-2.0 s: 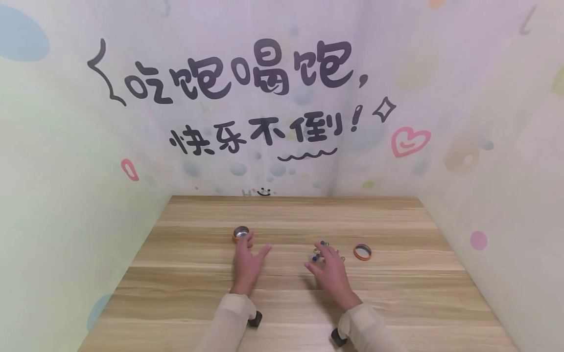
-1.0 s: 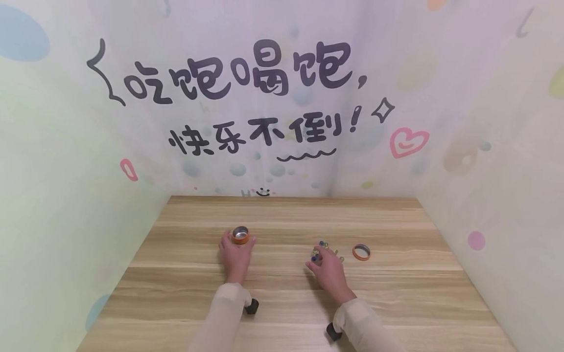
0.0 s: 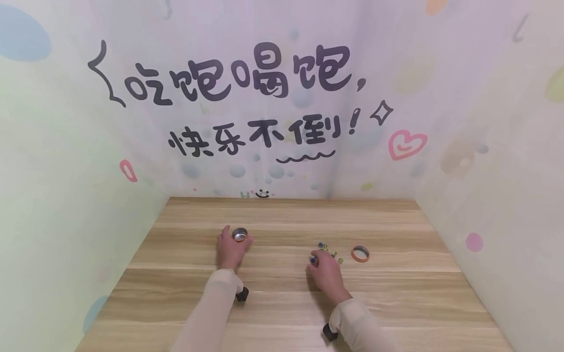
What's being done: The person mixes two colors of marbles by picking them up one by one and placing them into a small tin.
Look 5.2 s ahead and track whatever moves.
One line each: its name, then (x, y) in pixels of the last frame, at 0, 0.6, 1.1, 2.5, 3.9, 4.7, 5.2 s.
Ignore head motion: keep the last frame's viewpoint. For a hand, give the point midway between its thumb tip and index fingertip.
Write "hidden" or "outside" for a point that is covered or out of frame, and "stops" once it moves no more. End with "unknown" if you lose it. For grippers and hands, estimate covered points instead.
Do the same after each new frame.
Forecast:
small round orange tin: (240, 236) (240, 236) (240, 236) (245, 238) (251, 243) (255, 245) (258, 247)
left hand: (239, 231) (241, 231) (242, 232) (247, 237) (253, 243) (257, 245) (261, 247)

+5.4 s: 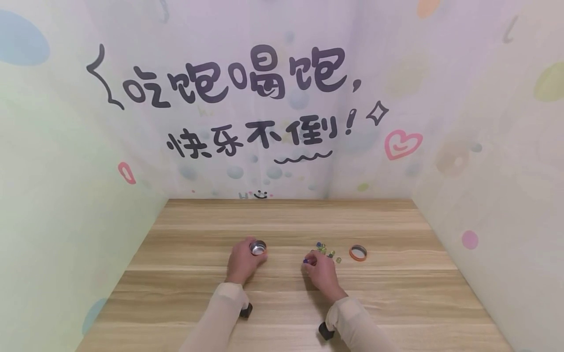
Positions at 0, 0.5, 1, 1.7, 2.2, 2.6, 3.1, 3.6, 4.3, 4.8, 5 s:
small round orange tin: (258, 248) (261, 251) (264, 252) (269, 254) (274, 255) (274, 256) (276, 257) stops
blue marble: (306, 261) (301, 260) (296, 261) (293, 260) (292, 260) (292, 260) (290, 259) (287, 258) (285, 259) (285, 259) (281, 261)
left hand: (261, 247) (264, 251) (267, 251) (272, 254) (276, 255) (278, 257) stops
right hand: (303, 262) (299, 261) (294, 261) (291, 261) (291, 260) (290, 260) (288, 259) (286, 259) stops

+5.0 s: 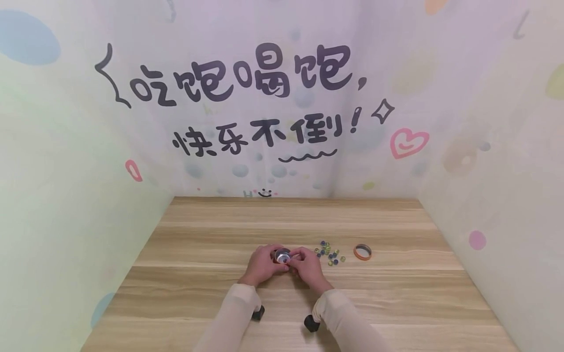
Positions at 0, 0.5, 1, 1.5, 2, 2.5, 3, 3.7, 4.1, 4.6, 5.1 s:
right hand: (288, 258) (293, 260) (299, 261) (303, 262) (308, 263) (315, 264) (322, 263) (327, 263) stops

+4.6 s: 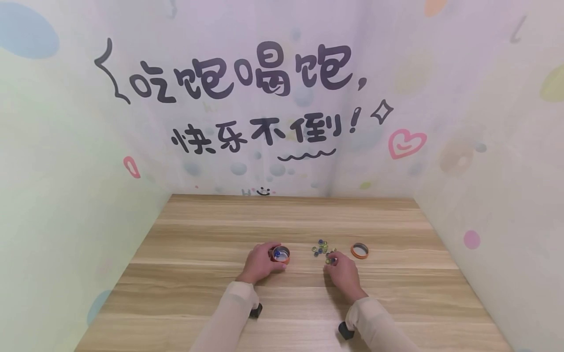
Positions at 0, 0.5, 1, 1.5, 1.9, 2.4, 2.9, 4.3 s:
clear yellow-green marble: (328, 261) (328, 261) (328, 261) (328, 262) (327, 261) (323, 260) (316, 258) (296, 255)
right hand: (326, 262) (326, 263) (327, 263) (327, 263) (325, 262) (321, 261) (313, 259) (294, 254)

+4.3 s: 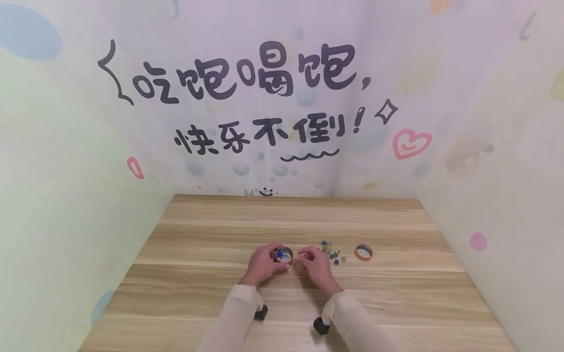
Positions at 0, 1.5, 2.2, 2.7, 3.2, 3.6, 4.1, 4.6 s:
clear yellow-green marble: (299, 256) (290, 255) (287, 257) hidden hidden hidden hidden hidden
right hand: (297, 255) (288, 257) (288, 257) (292, 259) (302, 257) (309, 255) (314, 254) (316, 255)

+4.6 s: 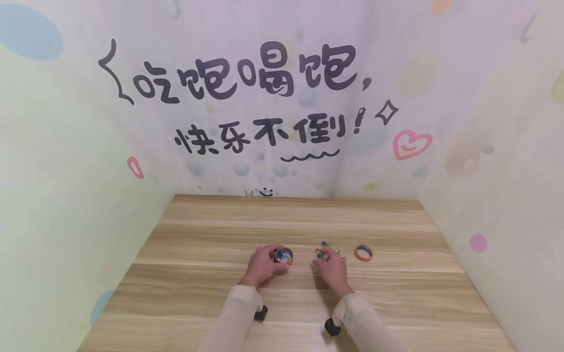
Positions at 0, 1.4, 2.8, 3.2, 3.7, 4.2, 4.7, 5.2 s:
blue marble: (321, 255) (319, 258) (316, 256) (313, 255) (306, 255) (298, 254) (293, 254) (291, 254)
right hand: (316, 255) (316, 257) (314, 257) (311, 256) (305, 255) (295, 255) (292, 256) (290, 256)

